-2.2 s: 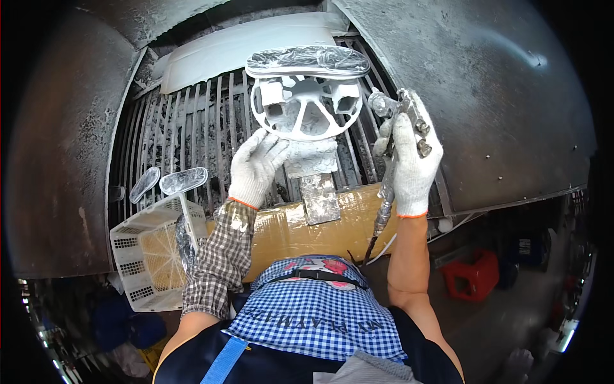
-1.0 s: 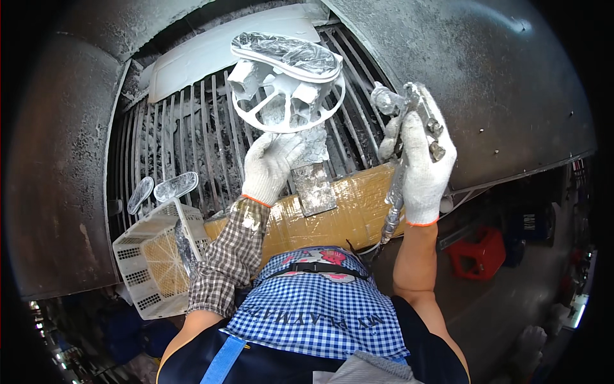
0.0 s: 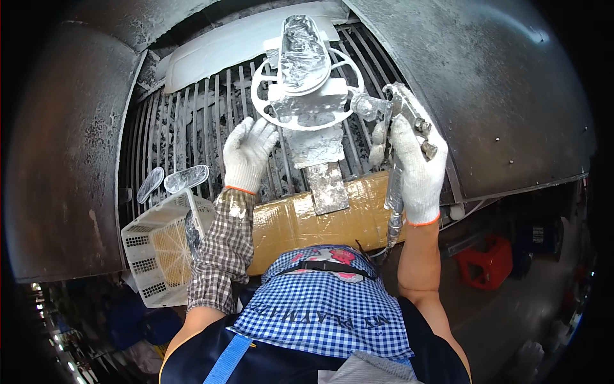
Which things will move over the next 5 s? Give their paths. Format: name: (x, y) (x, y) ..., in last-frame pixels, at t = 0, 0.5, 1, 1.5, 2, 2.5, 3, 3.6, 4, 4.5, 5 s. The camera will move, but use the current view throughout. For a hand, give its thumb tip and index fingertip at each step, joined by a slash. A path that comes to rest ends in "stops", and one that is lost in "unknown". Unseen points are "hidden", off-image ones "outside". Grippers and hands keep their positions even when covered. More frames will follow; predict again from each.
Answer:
metal spray gun: (395, 109) (379, 86) (413, 78) (425, 136) (414, 173) (409, 191) (395, 193) (385, 189) stops
film-wrapped shoe sole: (303, 54) (303, 54) (303, 54) (303, 54) (303, 54) (300, 51) (183, 119) (248, 172) (224, 161) stops
left hand: (242, 125)/(254, 120) (277, 134)/(292, 126) (250, 127)/(267, 119) (245, 117)/(255, 112) (285, 83)/(292, 80) (323, 65)/(312, 55) (192, 119)/(191, 116) (250, 173)/(253, 171) (249, 167)/(255, 166) (202, 245)/(180, 240) (208, 257)/(195, 248)
right hand: (393, 120)/(391, 94) (375, 94)/(375, 71) (408, 81)/(409, 61) (422, 137)/(428, 116) (411, 178)/(420, 159) (405, 193)/(412, 176) (393, 195)/(399, 179) (381, 193)/(387, 177) stops

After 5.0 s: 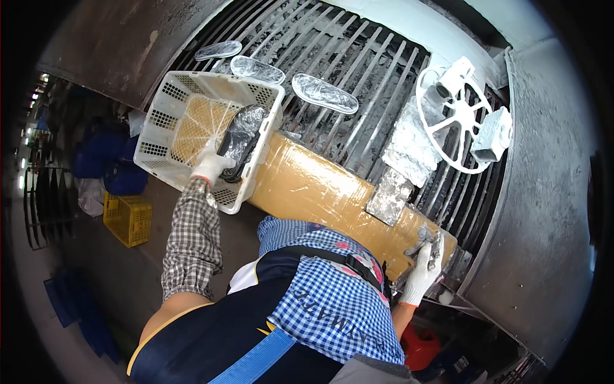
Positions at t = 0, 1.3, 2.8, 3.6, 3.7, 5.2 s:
metal spray gun: (430, 244) (401, 227) (433, 255) (438, 254) (438, 255) (514, 180)
film-wrapped shoe sole: (241, 140) (416, 196) (499, 93) (487, 93) (488, 95) (484, 90)
left hand: (234, 162)/(225, 144) (382, 173)/(386, 189) (483, 42)/(481, 40) (465, 48)/(452, 34) (460, 46)/(445, 28) (438, 151)/(443, 155)
right hand: (427, 243)/(437, 234) (389, 239)/(417, 210) (427, 252)/(446, 245) (433, 254)/(450, 246) (435, 255)/(451, 246) (505, 186)/(519, 167)

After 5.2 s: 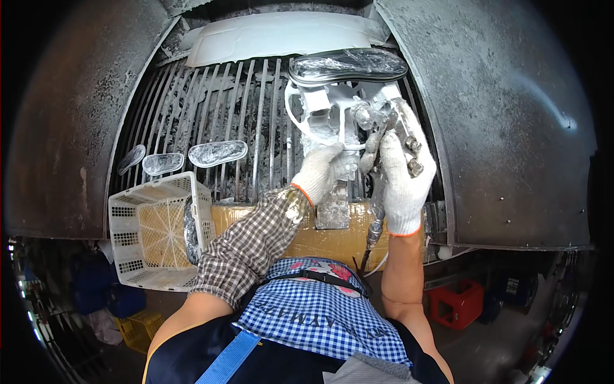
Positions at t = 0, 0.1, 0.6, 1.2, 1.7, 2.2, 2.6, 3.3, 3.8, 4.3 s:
metal spray gun: (393, 125) (396, 122) (404, 129) (428, 129) (430, 130) (458, 131) (454, 143) (462, 161) (451, 161) (427, 146)
left hand: (338, 144)/(346, 144) (339, 144)/(347, 145) (340, 145)/(346, 144) (335, 143)/(346, 142) (335, 141)/(347, 140) (316, 141)/(327, 138) (300, 135)/(312, 133) (307, 139)/(316, 140) (307, 138)/(320, 133) (283, 124)/(295, 120)
right hand: (384, 138)/(394, 110) (389, 138)/(399, 110) (395, 144)/(408, 115) (419, 136)/(432, 114) (420, 139)/(431, 116) (454, 135)/(461, 118) (451, 150)/(458, 126) (460, 170)/(464, 145) (447, 170)/(452, 143) (425, 154)/(430, 129)

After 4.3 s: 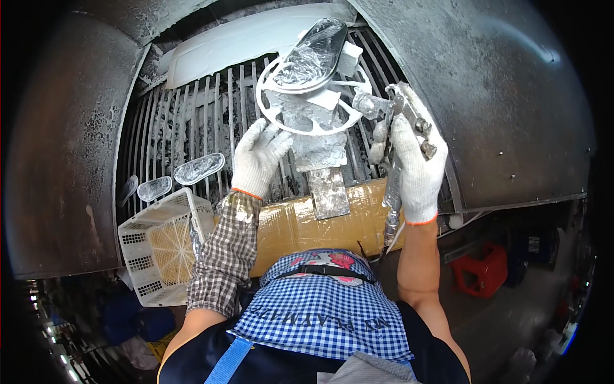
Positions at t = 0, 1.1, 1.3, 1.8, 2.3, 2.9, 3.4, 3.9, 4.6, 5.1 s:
metal spray gun: (397, 111) (433, 107) (417, 108) (404, 100) (432, 112) (439, 124) (429, 134) (419, 137) (382, 98) (408, 100)
left hand: (255, 124)/(268, 117) (239, 114)/(249, 113) (270, 132)/(278, 125) (287, 138)/(299, 131) (271, 134)/(287, 122) (259, 130)/(267, 125) (282, 133)/(295, 123) (259, 129)/(269, 122) (273, 146)/(281, 141) (280, 142)/(292, 133)
right hand: (394, 120)/(397, 93) (425, 114)/(436, 92) (413, 113)/(420, 88) (398, 109)/(405, 82) (424, 119)/(433, 95) (431, 134)/(438, 109) (428, 146)/(433, 116) (421, 148)/(423, 116) (377, 103)/(381, 78) (394, 109)/(408, 83)

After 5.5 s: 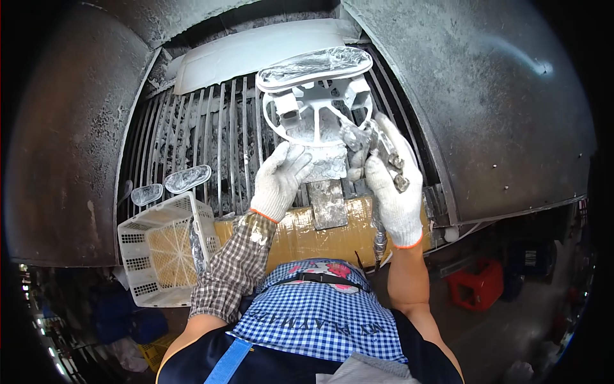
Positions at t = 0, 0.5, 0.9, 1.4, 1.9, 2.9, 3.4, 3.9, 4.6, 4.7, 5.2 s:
metal spray gun: (375, 145) (401, 200) (388, 217) (376, 217) (378, 218) (375, 220) (369, 220) (363, 213) (361, 214) (364, 215) (370, 215)
film-wrapped shoe sole: (314, 68) (308, 67) (293, 68) (296, 72) (298, 71) (247, 169) (235, 151) stops
film-wrapped shoe sole: (197, 247) (197, 247) (197, 247) (197, 247) (197, 247) (197, 247) (197, 247) (205, 242) (185, 241) (173, 233) (263, 195)
left hand: (281, 150)/(293, 143) (313, 80)/(318, 85) (315, 62)/(323, 67) (331, 81)/(331, 81) (333, 74)/(320, 65) (247, 167)/(250, 163) (253, 169)/(262, 167) (215, 262)/(192, 252) (175, 257)/(175, 250) (155, 253)/(154, 245) (225, 207)/(222, 194)
right hand: (368, 160)/(378, 122) (397, 207)/(406, 188) (385, 222)/(393, 204) (371, 221)/(376, 204) (373, 223)/(380, 204) (369, 225)/(377, 207) (366, 225)/(370, 209) (359, 221)/(363, 204) (356, 221)/(363, 201) (359, 221)/(365, 202) (361, 221)/(371, 201)

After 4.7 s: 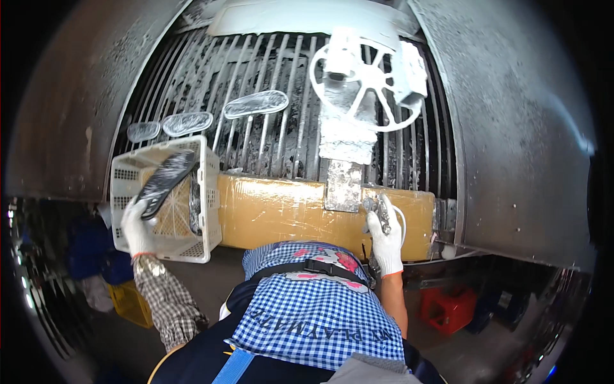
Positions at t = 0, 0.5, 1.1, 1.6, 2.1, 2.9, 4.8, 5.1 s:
metal spray gun: (378, 209) (385, 213) (370, 208) (378, 207) (419, 211) (415, 217) (403, 135) (416, 111)
film-wrapped shoe sole: (166, 182) (284, 162) (385, 175) (388, 180) (411, 166) (413, 43) (397, 38) (397, 38)
left hand: (141, 202)/(142, 192) (234, 166)/(233, 149) (340, 166)/(351, 171) (342, 174)/(354, 173) (350, 158)/(356, 133) (339, 7)/(339, 2) (347, 125)/(357, 115) (359, 123)/(373, 121)
right hand: (371, 215)/(382, 196) (376, 217)/(389, 197) (363, 224)/(384, 190) (370, 213)/(394, 181) (411, 210)/(430, 196) (408, 217)/(420, 203) (395, 160)/(409, 106) (409, 129)/(424, 85)

